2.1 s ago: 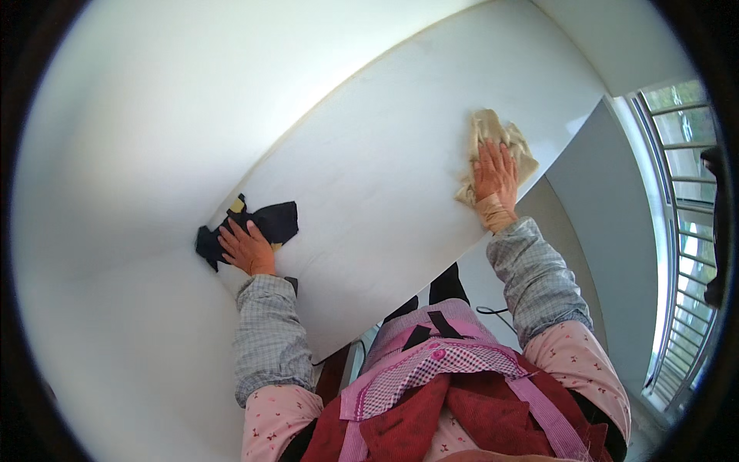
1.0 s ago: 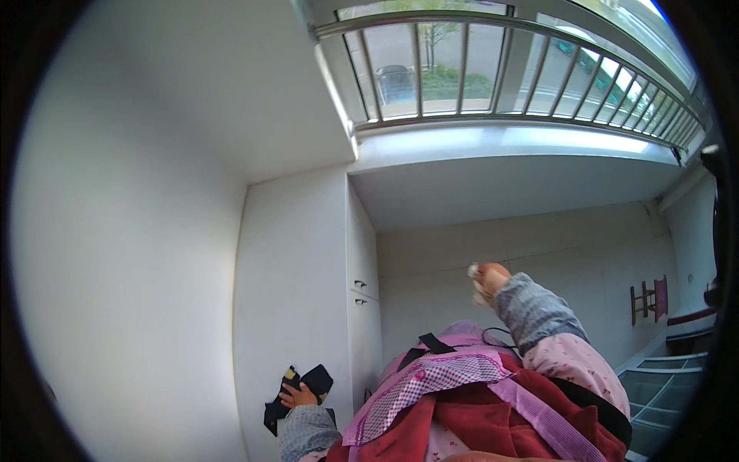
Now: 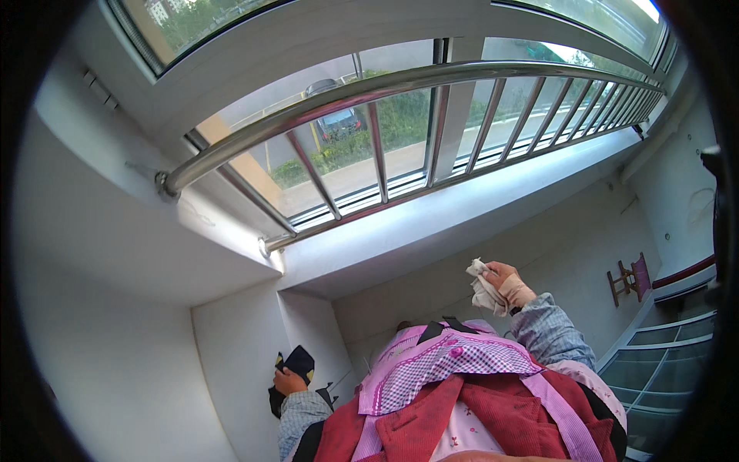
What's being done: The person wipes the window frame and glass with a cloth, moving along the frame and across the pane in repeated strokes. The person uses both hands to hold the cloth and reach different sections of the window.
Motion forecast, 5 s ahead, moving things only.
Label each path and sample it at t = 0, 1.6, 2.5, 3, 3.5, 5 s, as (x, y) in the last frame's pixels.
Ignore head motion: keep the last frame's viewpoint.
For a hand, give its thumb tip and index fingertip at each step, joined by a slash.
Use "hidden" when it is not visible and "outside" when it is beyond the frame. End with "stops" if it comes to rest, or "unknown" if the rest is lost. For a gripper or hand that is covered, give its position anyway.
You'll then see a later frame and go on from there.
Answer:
beige cloth: (485, 289) (468, 128) (497, 155) (602, 3) outside outside
black cloth with yellow patch: (293, 372) (424, 120) (415, 144) (355, 112) (353, 111) (337, 118)
left hand: (283, 367)/(279, 371) (442, 116)/(425, 114) (430, 136)/(413, 133) (331, 76)/(310, 71) (329, 75)/(310, 71) (313, 81)/(289, 80)
right hand: (483, 272)/(481, 269) (489, 103)/(475, 100) (502, 127)/(488, 127) (628, 19)/(624, 8) outside outside

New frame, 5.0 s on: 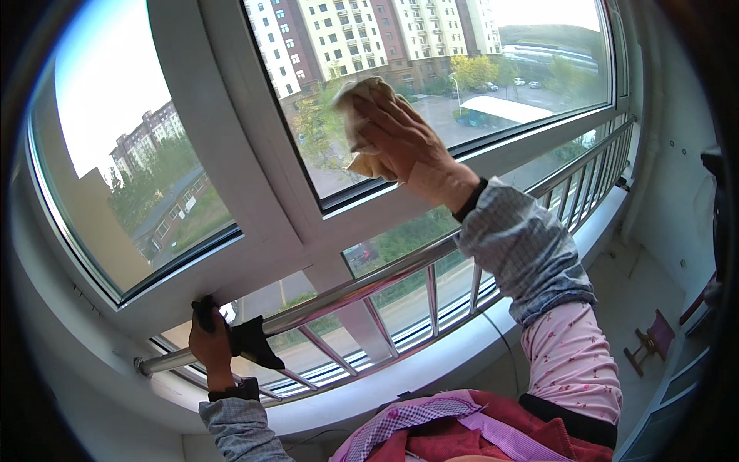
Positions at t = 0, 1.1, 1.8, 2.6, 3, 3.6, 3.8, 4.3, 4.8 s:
beige cloth: (367, 121) (330, 174) (205, 114) (123, 81) (59, 201) (133, 189) (165, 236) (492, 97) (333, 132)
black cloth with yellow patch: (240, 335) (242, 336) (254, 332) (216, 348) (217, 348) (216, 346) (228, 341) (306, 315) (306, 314)
left hand: (215, 309)/(204, 304) (217, 309)/(206, 304) (234, 309)/(224, 310) (198, 326)/(191, 323) (200, 329)/(192, 327) (194, 324)/(187, 321) (209, 321)/(200, 319) (285, 292)/(270, 289) (281, 294)/(266, 287)
right hand: (378, 146)/(360, 112) (339, 181)/(308, 168) (209, 137)/(206, 113) (104, 79)/(116, 44) (74, 205)/(63, 201) (144, 200)/(125, 185) (179, 245)/(160, 245) (475, 72)/(479, 61) (337, 170)/(325, 144)

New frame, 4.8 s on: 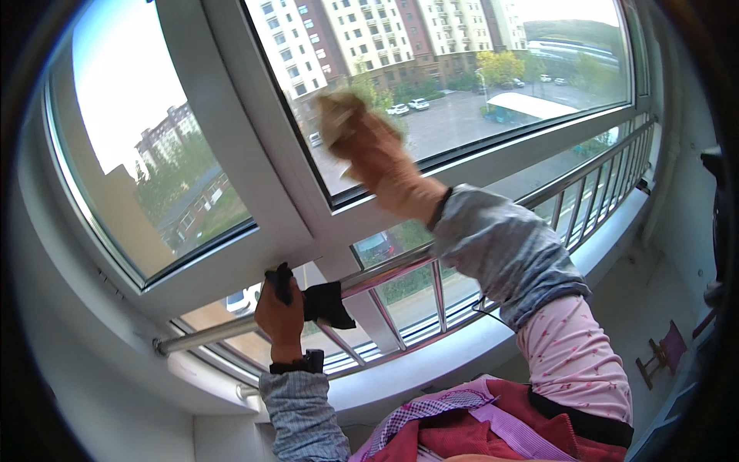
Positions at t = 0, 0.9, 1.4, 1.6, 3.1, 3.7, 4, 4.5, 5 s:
beige cloth: (342, 125) (577, 86) (477, 7) (417, 18) outside (586, 33) (603, 77) (539, 80) (593, 53)
black cloth with yellow patch: (316, 300) (429, 256) (430, 253) (431, 254) (441, 250) (514, 214) (526, 208) (532, 203) (533, 204)
left hand: (292, 279)/(279, 273) (411, 232)/(395, 232) (411, 222)/(394, 227) (411, 222)/(394, 227) (420, 224)/(407, 227) (501, 190)/(489, 191) (515, 182)/(501, 184) (520, 180)/(508, 181) (520, 180)/(509, 181)
right hand: (347, 161)/(333, 137) (581, 73)/(569, 73) (473, 30)/(473, 12) (432, 35)/(420, 18) outside (581, 36)/(579, 25) (609, 65)/(599, 67) (542, 107)/(543, 86) (593, 41)/(587, 45)

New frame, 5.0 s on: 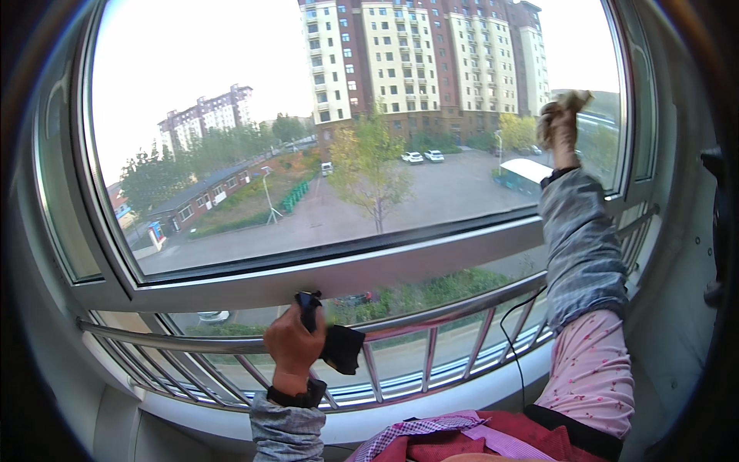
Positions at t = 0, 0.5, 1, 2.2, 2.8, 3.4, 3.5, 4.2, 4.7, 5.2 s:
beige cloth: (559, 115) outside outside (614, 134) (557, 146) (571, 193) (567, 206) (535, 304) (404, 284) (352, 290)
black cloth with yellow patch: (333, 341) (337, 338) (329, 340) (447, 315) (440, 315) (422, 313) (463, 312) (521, 329) (417, 339) (372, 356)
left hand: (319, 309)/(306, 305) (322, 309)/(311, 306) (311, 311)/(300, 307) (438, 282)/(421, 284) (434, 282)/(414, 282) (414, 291)/(399, 285) (459, 292)/(446, 281) (537, 330)/(508, 296) (413, 290)/(383, 278) (359, 293)/(335, 284)
right hand: (562, 95)/(550, 102) outside (332, 25)/(302, 4) (609, 126)/(609, 125) (550, 168)/(562, 137) (570, 180)/(574, 159) (575, 174)/(566, 167) (538, 319)/(537, 297) (585, 355)/(589, 346) (573, 351)/(583, 332)

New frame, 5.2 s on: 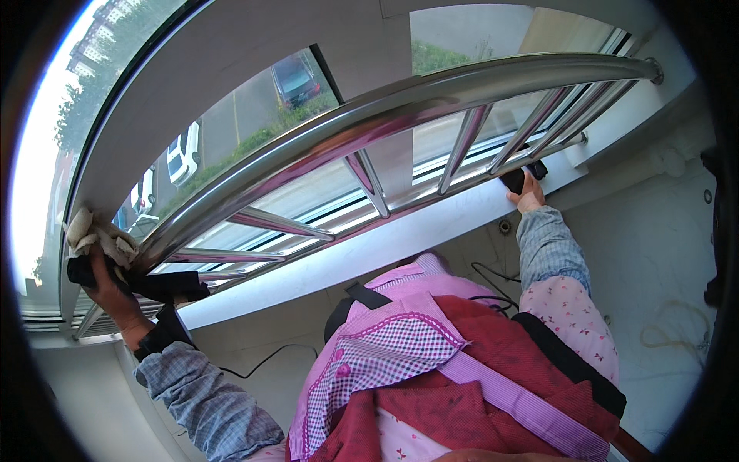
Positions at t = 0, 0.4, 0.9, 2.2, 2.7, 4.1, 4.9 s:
beige cloth: (97, 238) (97, 241) (100, 232) (104, 227) (112, 216) (411, 92) (532, 67)
black cloth with yellow patch: (144, 284) (145, 283) (145, 277) (149, 271) (152, 262) (200, 235) (202, 231)
left hand: (92, 249)/(89, 239) (91, 248)/(83, 231) (94, 240)/(85, 224) (98, 235)/(89, 217) (105, 225)/(94, 219) (172, 199)/(169, 200) (165, 198)/(163, 196)
right hand: (508, 196)/(527, 172) (505, 192)/(522, 171) (505, 201)/(523, 173) (506, 199)/(522, 173) (506, 201)/(515, 190) (392, 102)/(399, 85) (493, 63)/(502, 62)

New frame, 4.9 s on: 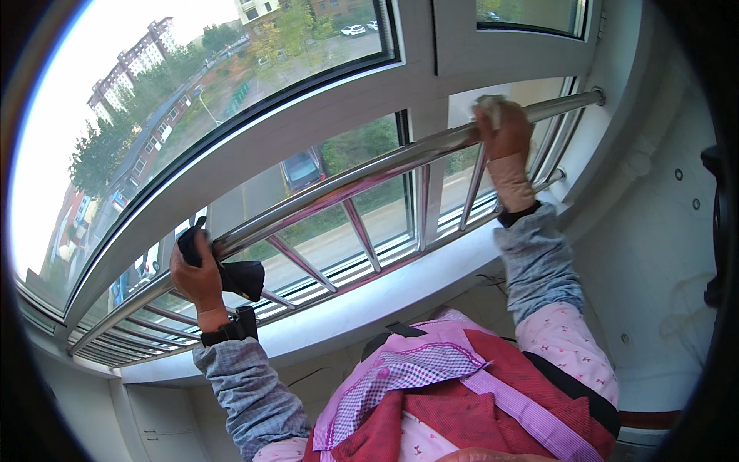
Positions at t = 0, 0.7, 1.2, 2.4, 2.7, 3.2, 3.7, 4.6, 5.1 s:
beige cloth: (490, 113) (535, 105) (551, 103) (503, 116) (376, 172) (416, 155) (203, 265) (213, 259) (410, 151)
black cloth with yellow patch: (229, 270) (227, 271) (284, 231) (299, 226) (292, 239) (212, 279) (212, 288) (213, 285) (187, 302)
left hand: (198, 233)/(195, 233) (199, 233)/(195, 235) (281, 196)/(274, 196) (299, 191)/(289, 195) (285, 203)/(273, 200) (184, 241)/(179, 248) (183, 246)/(181, 246) (188, 252)/(183, 250) (140, 288)/(146, 285)
right hand: (460, 117)/(468, 116) (520, 101)/(523, 98) (544, 106)/(544, 96) (491, 129)/(499, 113) (371, 197)/(372, 173) (403, 155)/(415, 145) (204, 278)/(201, 264) (218, 268)/(223, 256) (395, 151)/(406, 150)

